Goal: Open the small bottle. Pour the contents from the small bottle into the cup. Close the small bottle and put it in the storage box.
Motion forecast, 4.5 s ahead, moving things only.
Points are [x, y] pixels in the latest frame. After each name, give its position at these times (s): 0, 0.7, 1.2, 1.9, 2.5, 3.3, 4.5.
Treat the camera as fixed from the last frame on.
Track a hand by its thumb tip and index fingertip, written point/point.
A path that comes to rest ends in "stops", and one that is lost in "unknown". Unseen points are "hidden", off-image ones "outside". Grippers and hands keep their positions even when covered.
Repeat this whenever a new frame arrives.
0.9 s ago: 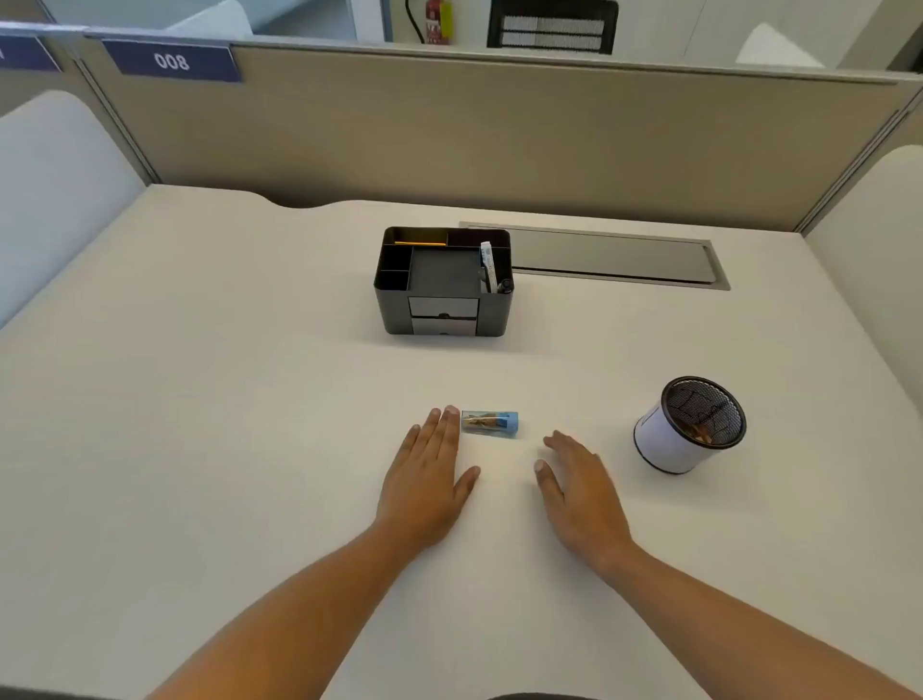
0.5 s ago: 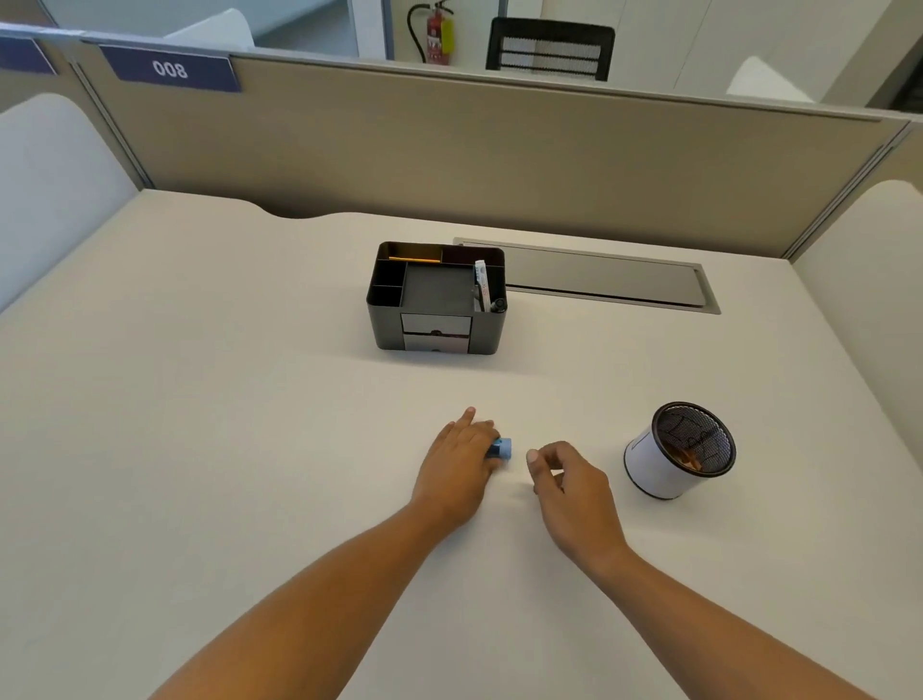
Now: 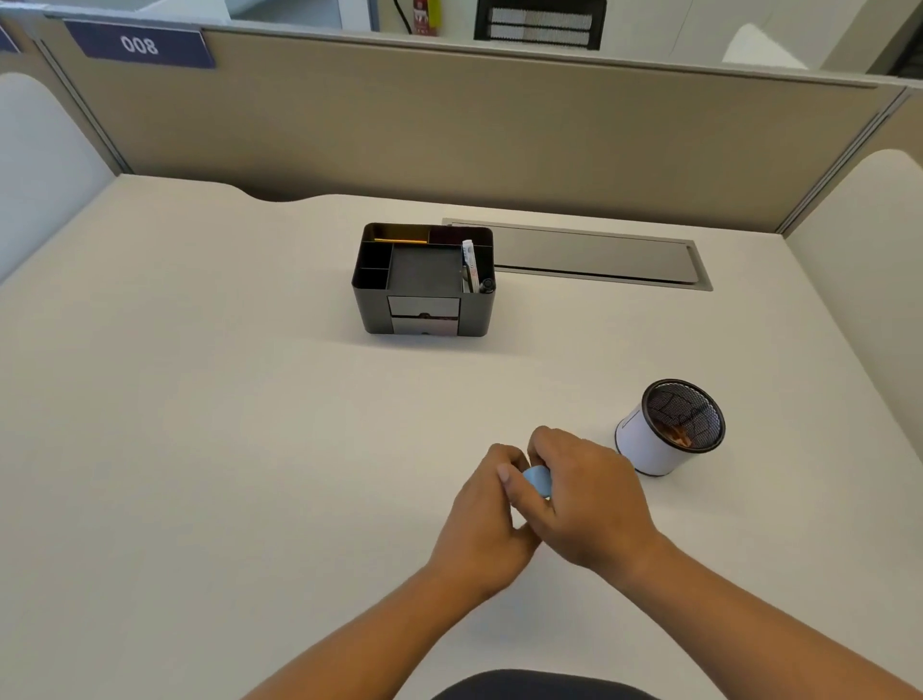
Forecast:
small clear bottle: hidden hidden [534, 444] [639, 393] [669, 399] [503, 458] [493, 462]
blue bottle cap: [538, 481] [534, 475] [575, 439] [598, 536] [609, 527] [557, 451] [535, 456]
left hand: [550, 514]/[534, 479] [538, 481]/[546, 482] [537, 460]/[530, 438] [642, 405]/[653, 376] [676, 405]/[689, 382] [507, 469]/[507, 442] [503, 473]/[501, 447]
right hand: [502, 467]/[541, 479] [504, 459]/[548, 474] [579, 403]/[602, 450] [571, 521]/[599, 545] [579, 515]/[607, 535] [548, 471]/[547, 435] [537, 469]/[524, 439]

